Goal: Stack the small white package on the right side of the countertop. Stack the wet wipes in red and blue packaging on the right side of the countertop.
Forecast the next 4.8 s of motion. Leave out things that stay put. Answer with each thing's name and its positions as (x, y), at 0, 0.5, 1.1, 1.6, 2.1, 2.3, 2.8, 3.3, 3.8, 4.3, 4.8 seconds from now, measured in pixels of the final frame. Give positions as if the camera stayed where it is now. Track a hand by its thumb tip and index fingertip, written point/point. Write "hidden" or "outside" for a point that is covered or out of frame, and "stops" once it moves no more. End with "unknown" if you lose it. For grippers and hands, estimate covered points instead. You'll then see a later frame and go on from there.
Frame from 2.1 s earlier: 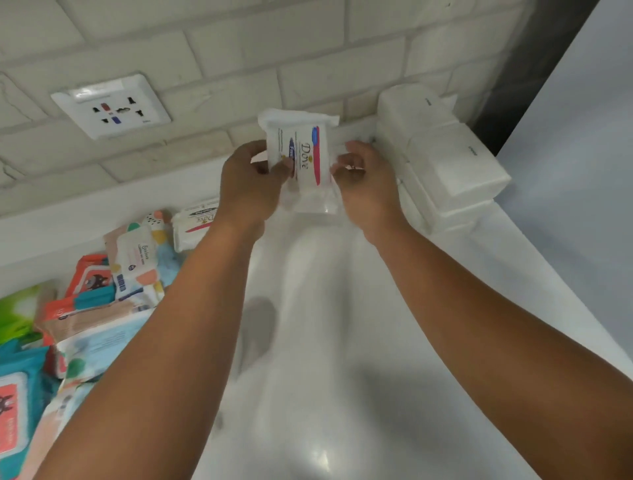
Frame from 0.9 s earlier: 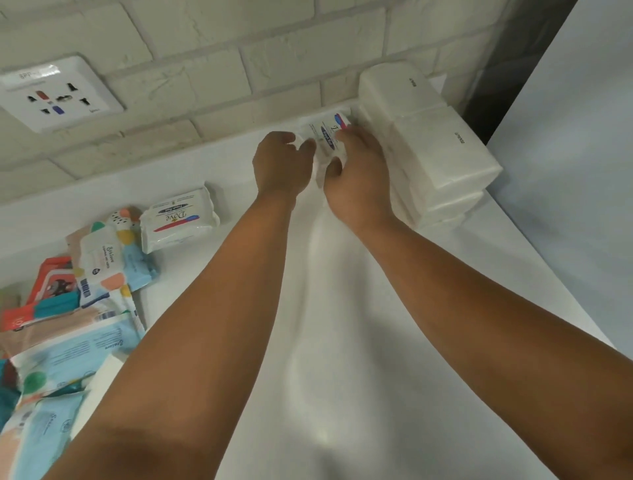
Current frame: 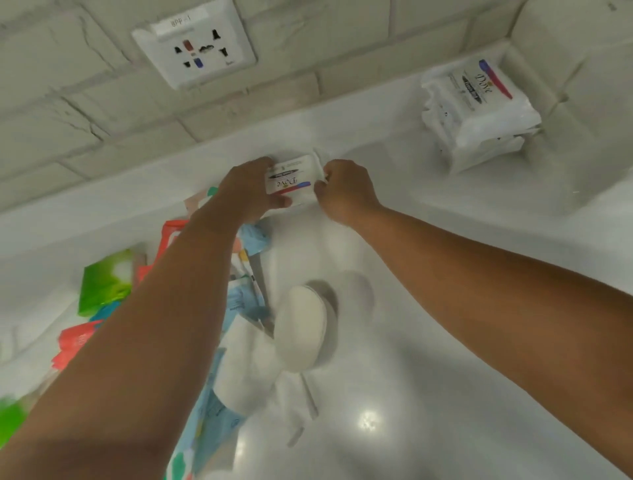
small white Dove wipes pack: (292, 179) (291, 189) (352, 115) (482, 37) (472, 59) (471, 61) (476, 76) stops
red and blue wet wipes pack: (77, 341) (77, 341) (77, 341) (77, 341) (77, 341) (77, 341) (77, 341) (77, 341) (77, 341) (77, 341) (114, 380)
left hand: (292, 205)/(271, 165) (304, 215)/(271, 177) (349, 128)/(318, 114) (464, 70)/(466, 67) (488, 77)/(460, 96) (489, 71)/(460, 98) (399, 101)/(387, 110) (166, 362)/(170, 343) outside/(45, 461) (86, 417)/(62, 387) (106, 388)/(100, 378)
right hand: (322, 179)/(326, 182) (325, 180)/(317, 182) (363, 122)/(370, 117) (510, 41)/(488, 46) (500, 72)/(511, 55) (506, 72)/(513, 55) (433, 98)/(417, 70) (185, 355)/(171, 327) (74, 465)/(73, 428) (113, 432)/(112, 388) (140, 448)/(163, 371)

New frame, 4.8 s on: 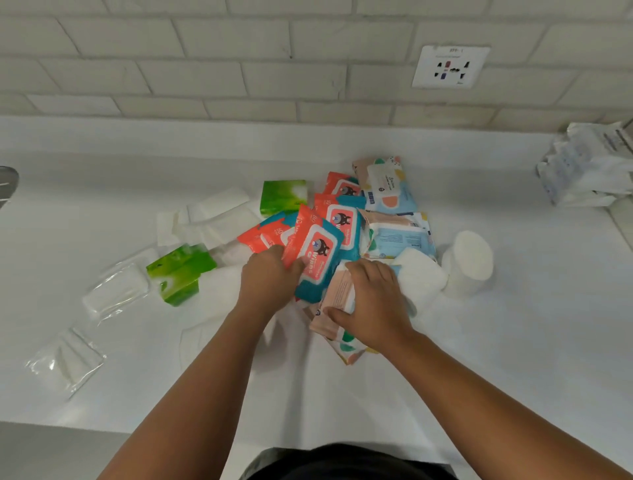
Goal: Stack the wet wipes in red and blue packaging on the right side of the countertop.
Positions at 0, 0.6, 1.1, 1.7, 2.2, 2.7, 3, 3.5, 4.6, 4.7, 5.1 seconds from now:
red and blue wet wipes pack: (314, 253) (342, 289) (333, 297) (329, 309) (334, 303) (332, 329) stops
red and blue wet wipes pack: (269, 234) (269, 234) (293, 242) (304, 239) (310, 237) (358, 280) (367, 288) (350, 289) (346, 295) (349, 298) (399, 273)
left hand: (306, 256)/(285, 254) (327, 281)/(320, 277) (310, 254)/(273, 236) (312, 250)/(292, 245) (306, 237)/(291, 225) (328, 262)/(329, 256) (337, 271)/(331, 272) (337, 292)/(323, 278) (294, 284)/(291, 287) (289, 287)/(286, 289) (362, 251)/(367, 260)
right hand: (323, 304)/(348, 259) (369, 283)/(376, 254) (342, 269)/(349, 250) (327, 278)/(324, 246) (344, 269)/(345, 249) (370, 279)/(369, 255) (360, 301)/(363, 264) (353, 299)/(366, 273) (359, 308)/(370, 281) (365, 307)/(372, 282) (420, 271)/(409, 271)

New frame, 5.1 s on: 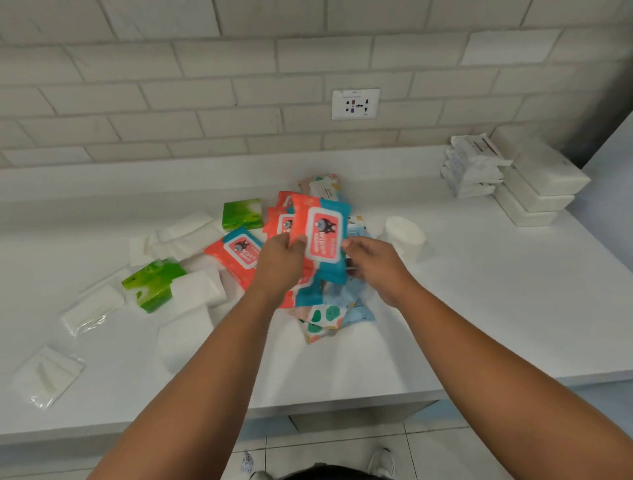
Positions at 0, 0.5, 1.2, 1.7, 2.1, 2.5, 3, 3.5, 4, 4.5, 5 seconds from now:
red and blue wet wipes pack: (305, 287) (305, 287) (305, 287) (305, 287) (301, 268) (291, 270) (354, 254) (467, 279) (470, 293) (477, 285) (477, 295)
red and blue wet wipes pack: (319, 238) (446, 286) (467, 301) (460, 309) stops
left hand: (298, 233)/(304, 240) (421, 279)/(416, 277) (439, 288)/(433, 291) (356, 250)/(359, 243) (303, 273)/(285, 272) (298, 276)/(294, 274) (351, 262)/(344, 243) (457, 285)/(448, 271) (462, 292)/(451, 283) (473, 282)/(456, 275) (441, 259)/(432, 250)
right hand: (342, 242)/(337, 245) (449, 277)/(455, 271) (466, 294)/(481, 279) (383, 272)/(384, 267) (308, 280)/(317, 274) (306, 275)/(313, 258) (367, 262)/(368, 253) (473, 277)/(472, 282) (472, 294)/(472, 298) (486, 282)/(485, 282) (474, 259)/(476, 244)

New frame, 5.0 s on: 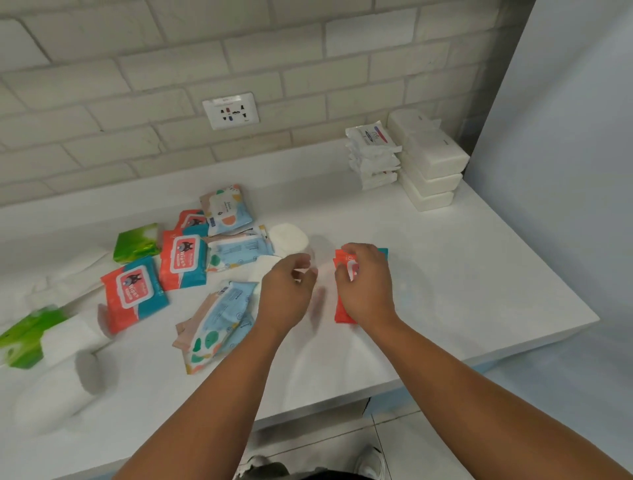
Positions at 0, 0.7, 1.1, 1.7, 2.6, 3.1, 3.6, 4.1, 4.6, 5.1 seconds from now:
red and blue wet wipes pack: (135, 293) (135, 290) (137, 294) (139, 274) (326, 255) (362, 273) stops
red and blue wet wipes pack: (184, 258) (184, 258) (184, 258) (184, 258) (184, 258) (184, 258) (184, 258) (184, 258) (180, 255) (166, 242)
left hand: (311, 266)/(307, 256) (123, 285)/(111, 275) (126, 277)/(113, 293) (120, 258)/(119, 257) (308, 244)/(307, 237) (348, 260)/(345, 261) (351, 258)/(353, 260) (253, 227)/(257, 221) (171, 254)/(164, 248) (157, 228)/(160, 230)
right hand: (340, 261)/(344, 244) (146, 287)/(158, 276) (130, 287)/(145, 281) (130, 257)/(147, 253) (332, 240)/(339, 238) (367, 263)/(375, 258) (366, 264)/(366, 258) (283, 228)/(281, 217) (179, 254)/(186, 245) (166, 237)/(173, 231)

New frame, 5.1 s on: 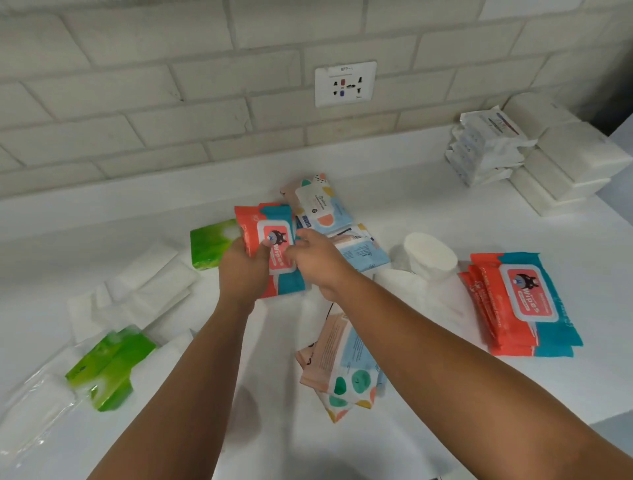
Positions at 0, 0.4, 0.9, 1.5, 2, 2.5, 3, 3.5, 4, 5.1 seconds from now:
red and blue wet wipes pack: (272, 249) (383, 219) (528, 274) (531, 289) (534, 292) (534, 292) (534, 292) (534, 292) (534, 292) (537, 317)
red and blue wet wipes pack: (272, 206) (272, 206) (272, 206) (272, 206) (272, 206) (279, 233) (273, 230) (363, 188) (540, 259) (525, 263)
left hand: (266, 234)/(262, 234) (371, 211)/(378, 208) (527, 262)/(510, 259) (520, 270)/(493, 259) (325, 217)/(320, 213) (278, 227)/(265, 224) (270, 219)/(266, 227) (365, 174)/(367, 177) (538, 238)/(515, 231) (522, 251)/(520, 252)
right hand: (282, 247)/(289, 238) (404, 209)/(396, 203) (547, 261)/(542, 263) (545, 273)/(544, 266) (373, 228)/(364, 215) (287, 238)/(285, 236) (281, 235)/(277, 235) (387, 194)/(378, 192) (563, 247)/(556, 255) (547, 258)/(525, 252)

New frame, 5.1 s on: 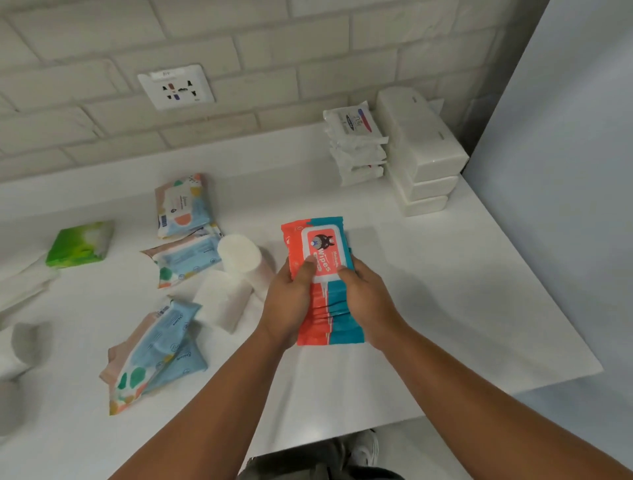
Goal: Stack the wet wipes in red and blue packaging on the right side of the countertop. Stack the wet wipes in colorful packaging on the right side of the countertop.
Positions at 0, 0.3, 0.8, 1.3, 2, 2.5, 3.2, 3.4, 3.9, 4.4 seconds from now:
red and blue wet wipes pack: (319, 267) (320, 276) (325, 285) (311, 214) (305, 162) (306, 157) stops
left hand: (309, 255)/(319, 256) (308, 266)/(315, 261) (309, 278)/(316, 266) (303, 207)/(300, 196) (299, 158)/(301, 152) (298, 149)/(301, 147) (272, 170)/(264, 166) (243, 191)/(245, 189) (177, 238)/(178, 234) (182, 258)/(157, 249)
right hand: (338, 262)/(330, 256) (338, 277)/(332, 267) (346, 285)/(335, 278) (327, 204)/(318, 209) (324, 153)/(320, 159) (322, 145)/(326, 152) (328, 183)/(337, 180) (292, 199)/(298, 190) (205, 226)/(211, 217) (187, 258)/(197, 239)

